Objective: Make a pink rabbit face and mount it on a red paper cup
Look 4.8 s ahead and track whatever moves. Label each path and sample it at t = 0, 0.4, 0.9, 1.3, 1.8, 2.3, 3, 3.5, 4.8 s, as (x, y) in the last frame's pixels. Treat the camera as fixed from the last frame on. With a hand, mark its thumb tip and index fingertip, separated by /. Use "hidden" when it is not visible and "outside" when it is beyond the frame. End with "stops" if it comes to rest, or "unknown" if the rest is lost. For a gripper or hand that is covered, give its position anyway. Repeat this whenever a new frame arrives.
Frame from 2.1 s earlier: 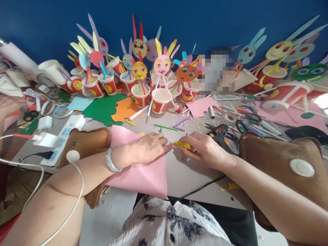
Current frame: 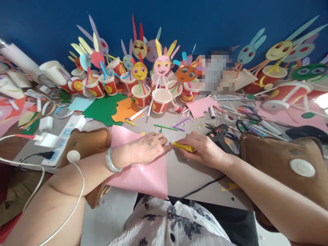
yellow glue stick: (183, 146) (190, 143) (192, 158) (192, 167) (192, 166) (188, 139) (183, 143) (181, 143) (184, 143)
right hand: (180, 148)/(176, 146) (187, 143)/(183, 141) (187, 157)/(177, 153) (188, 165)/(181, 165) (185, 162)/(173, 150) (184, 140)/(184, 138) (180, 144)/(179, 143) (178, 145)/(178, 143) (181, 144)/(182, 143)

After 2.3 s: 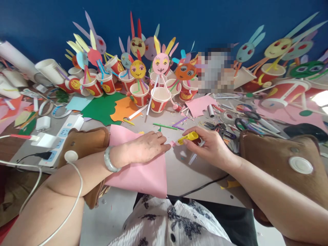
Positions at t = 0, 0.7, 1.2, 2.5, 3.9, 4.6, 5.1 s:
yellow glue stick: (188, 138) (182, 142) (180, 141) (183, 142) (183, 144) (186, 141) (183, 145)
right hand: (183, 139)/(183, 137) (179, 143)/(178, 142) (177, 144)/(177, 141) (180, 143)/(181, 142) (182, 146)/(181, 145) (184, 143)/(183, 141) (182, 146)/(181, 144)

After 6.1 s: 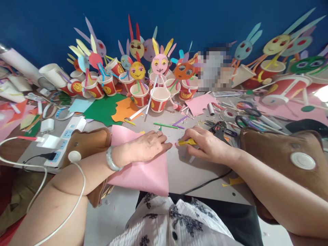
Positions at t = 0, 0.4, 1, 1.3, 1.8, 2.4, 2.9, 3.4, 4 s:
yellow glue stick: (187, 142) (186, 142) (182, 138) (182, 136) (189, 150) (184, 149) (185, 150) (185, 152) (182, 143)
right hand: (184, 144)/(183, 142) (185, 144)/(183, 142) (182, 141)/(179, 137) (182, 139)/(176, 133) (183, 150)/(182, 151) (179, 152)/(175, 150) (179, 154)/(174, 150) (179, 156)/(177, 154) (178, 145)/(178, 142)

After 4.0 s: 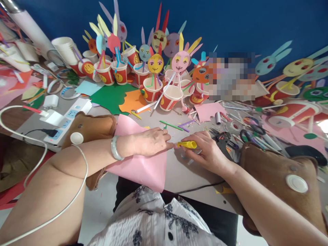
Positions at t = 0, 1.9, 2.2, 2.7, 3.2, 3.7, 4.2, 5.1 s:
yellow glue stick: (187, 145) hidden (209, 123) (206, 124) (207, 122) hidden hidden hidden
small pink paper cutout: (176, 146) (176, 146) (176, 146) (176, 146) (176, 146) (176, 146) (175, 144) (176, 135)
left hand: (167, 144)/(173, 145) (165, 144)/(174, 145) (167, 144)/(173, 146) (167, 145)/(173, 146) (168, 145)/(174, 146) (165, 147)/(172, 146) (168, 147)/(172, 147) (174, 141)/(171, 139)

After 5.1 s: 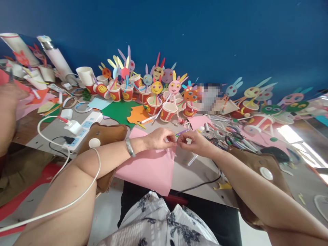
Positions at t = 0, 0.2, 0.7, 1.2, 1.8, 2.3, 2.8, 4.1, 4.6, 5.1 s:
small pink paper cutout: (177, 141) (178, 135) (174, 130) (176, 133) (174, 129) (173, 116) hidden (154, 113) stops
left hand: (176, 145)/(173, 143) (178, 139)/(174, 139) (176, 129)/(173, 131) (176, 134)/(173, 131) (176, 126)/(171, 127) (157, 113)/(156, 111) (159, 119)/(155, 114) unknown
right hand: (179, 144)/(180, 146) (179, 133)/(180, 138) (173, 129)/(175, 132) (175, 133)/(180, 136) (173, 129)/(176, 131) (172, 114)/(176, 118) (169, 96)/(172, 99) (157, 114)/(155, 115) stops

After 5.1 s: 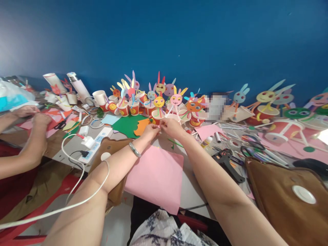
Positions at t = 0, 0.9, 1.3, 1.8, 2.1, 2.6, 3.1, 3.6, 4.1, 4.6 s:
right hand: (163, 126)/(160, 127) (161, 125)/(160, 126) (160, 121)/(159, 122) (171, 113)/(170, 114) (171, 122)/(171, 120) stops

